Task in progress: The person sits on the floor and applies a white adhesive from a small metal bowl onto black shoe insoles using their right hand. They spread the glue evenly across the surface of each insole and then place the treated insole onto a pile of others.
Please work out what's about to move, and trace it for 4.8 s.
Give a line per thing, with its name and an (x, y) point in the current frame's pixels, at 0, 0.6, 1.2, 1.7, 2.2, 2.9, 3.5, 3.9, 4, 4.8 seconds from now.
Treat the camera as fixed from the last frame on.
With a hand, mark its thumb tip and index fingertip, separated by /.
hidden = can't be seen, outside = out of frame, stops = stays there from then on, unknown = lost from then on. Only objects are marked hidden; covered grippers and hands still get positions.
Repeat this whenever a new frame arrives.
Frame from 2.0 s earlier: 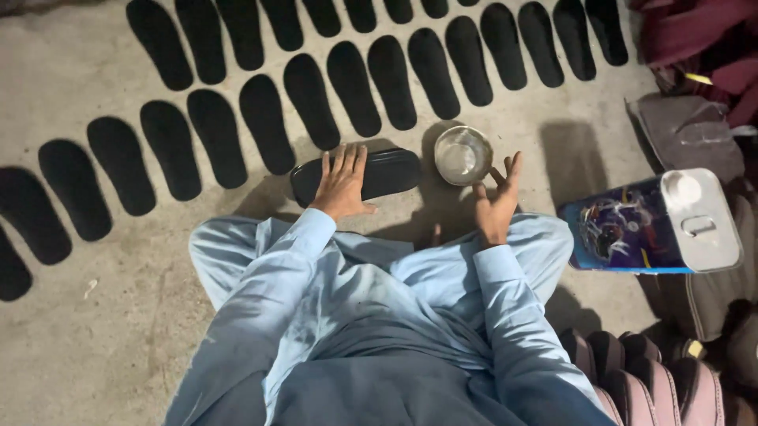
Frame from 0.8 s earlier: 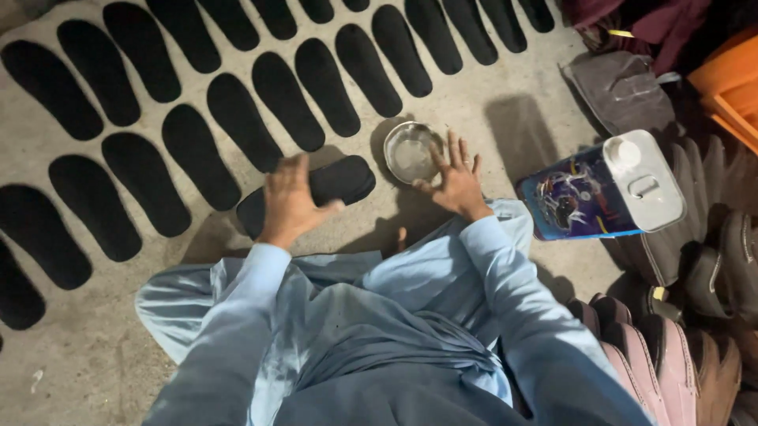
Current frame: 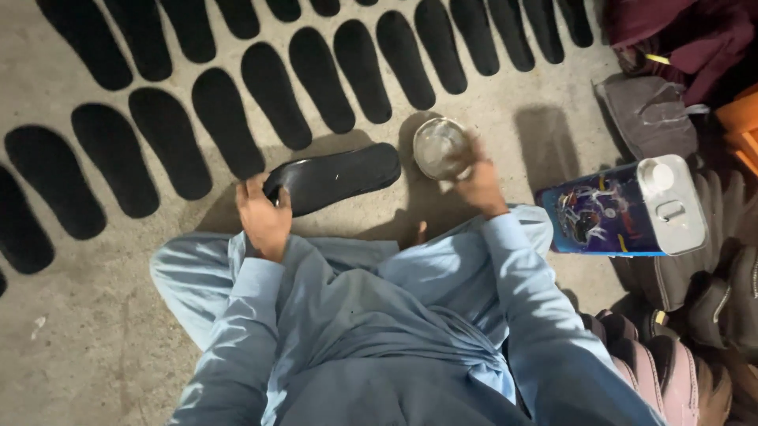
left hand: (284, 189)/(265, 178) (259, 187)/(263, 179) (259, 190)/(261, 180) (259, 190)/(262, 181) (255, 189)/(260, 181) (255, 190)/(259, 184) (227, 186)/(260, 189) (210, 192)/(265, 186) (209, 191)/(265, 186) (227, 189)/(264, 184)
right hand: (448, 180)/(468, 142) (428, 197)/(419, 167) (389, 188)/(367, 151) (389, 182)/(379, 149) (378, 177)/(358, 152) (326, 194)/(313, 162) (307, 209)/(273, 172) (296, 227)/(243, 193) (309, 225)/(253, 199) (453, 176)/(456, 143)

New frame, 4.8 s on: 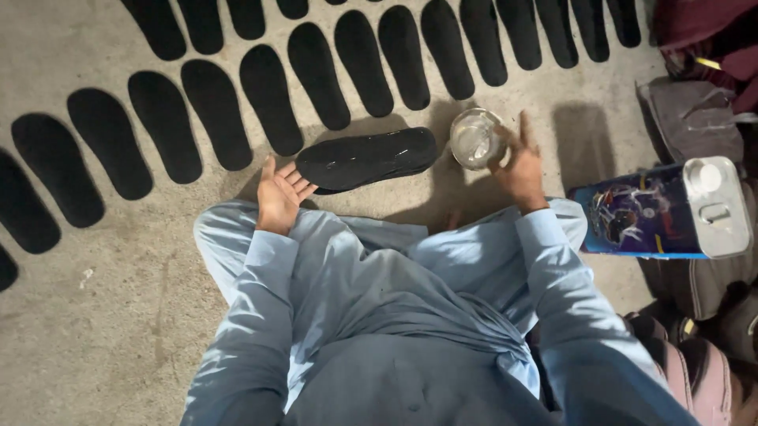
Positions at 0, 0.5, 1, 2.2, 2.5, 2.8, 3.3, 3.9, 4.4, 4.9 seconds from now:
left hand: (269, 158)/(302, 158) (286, 162)/(303, 158) (290, 164)/(302, 158) (296, 163)/(302, 164) (293, 164)/(296, 166) (294, 164)/(298, 165) (292, 163)/(300, 163) (295, 164)/(299, 164) (288, 162)/(296, 163) (277, 160)/(290, 163)
right hand: (488, 165)/(494, 132) (454, 179)/(446, 135) (429, 185)/(423, 146) (412, 178)/(408, 144) (353, 199)/(340, 176) (336, 202)/(314, 185) (338, 199)/(325, 173) (443, 160)/(472, 131) (466, 179)/(479, 153) (344, 213)/(316, 156)

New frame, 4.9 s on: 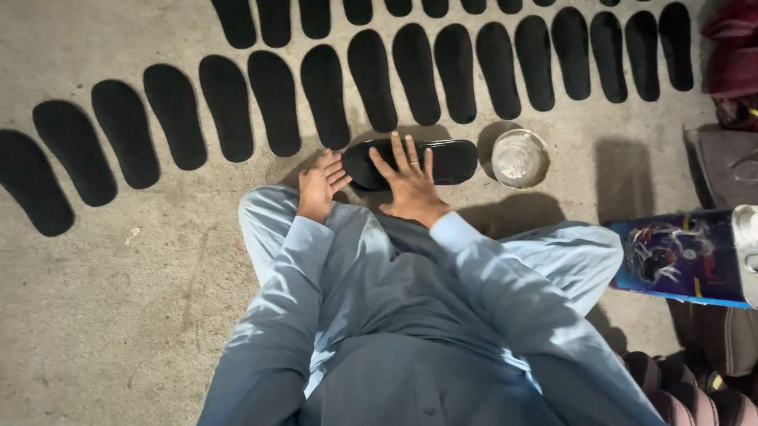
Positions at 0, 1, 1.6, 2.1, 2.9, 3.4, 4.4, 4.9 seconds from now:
left hand: (330, 151)/(340, 156) (303, 151)/(337, 156) (303, 146)/(334, 157) (304, 145)/(335, 156) (307, 146)/(337, 154) (312, 147)/(340, 153) (319, 143)/(349, 148) (319, 143)/(350, 148)
right hand: (387, 209)/(371, 151) (368, 187)/(337, 164) (363, 188)/(341, 167) (370, 190)/(355, 168) (404, 207)/(383, 190) (524, 180)/(546, 132) (471, 197)/(470, 148) (456, 202)/(463, 165)

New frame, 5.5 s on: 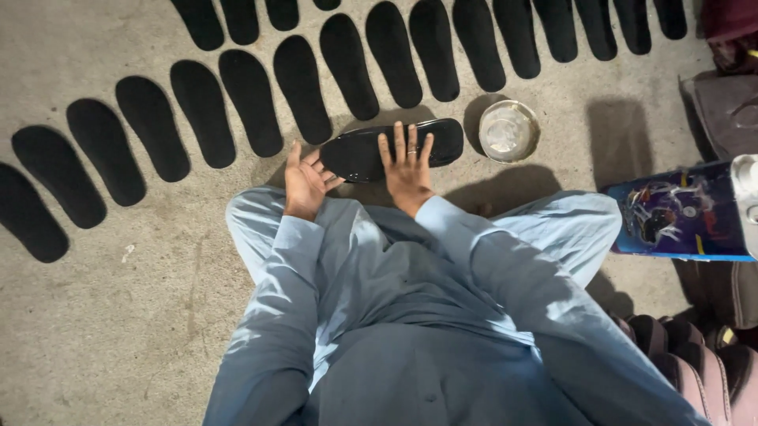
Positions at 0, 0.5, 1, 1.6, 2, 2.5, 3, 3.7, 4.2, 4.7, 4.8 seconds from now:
black shoe insole: (391, 150) (390, 150) (391, 149) (392, 155) (390, 159) (390, 159) (391, 157) (395, 158) (397, 157) (407, 141) (414, 138)
left hand: (296, 142)/(330, 144) (296, 143)/(329, 144) (296, 143)/(329, 145) (299, 149)/(331, 153) (301, 150)/(336, 157) (302, 150)/(336, 156) (300, 149)/(336, 155) (303, 151)/(335, 157) (305, 148)/(338, 156) (329, 145)/(362, 133) (347, 141)/(375, 131)
right hand: (398, 173)/(381, 137) (407, 196)/(378, 158) (413, 187)/(398, 163) (413, 177)/(415, 137) (382, 172)/(396, 134) (395, 163)/(412, 122) (411, 161)/(429, 125) (431, 164)/(452, 126) (426, 199)/(442, 160) (582, 124)/(608, 104) (591, 122)/(613, 105)

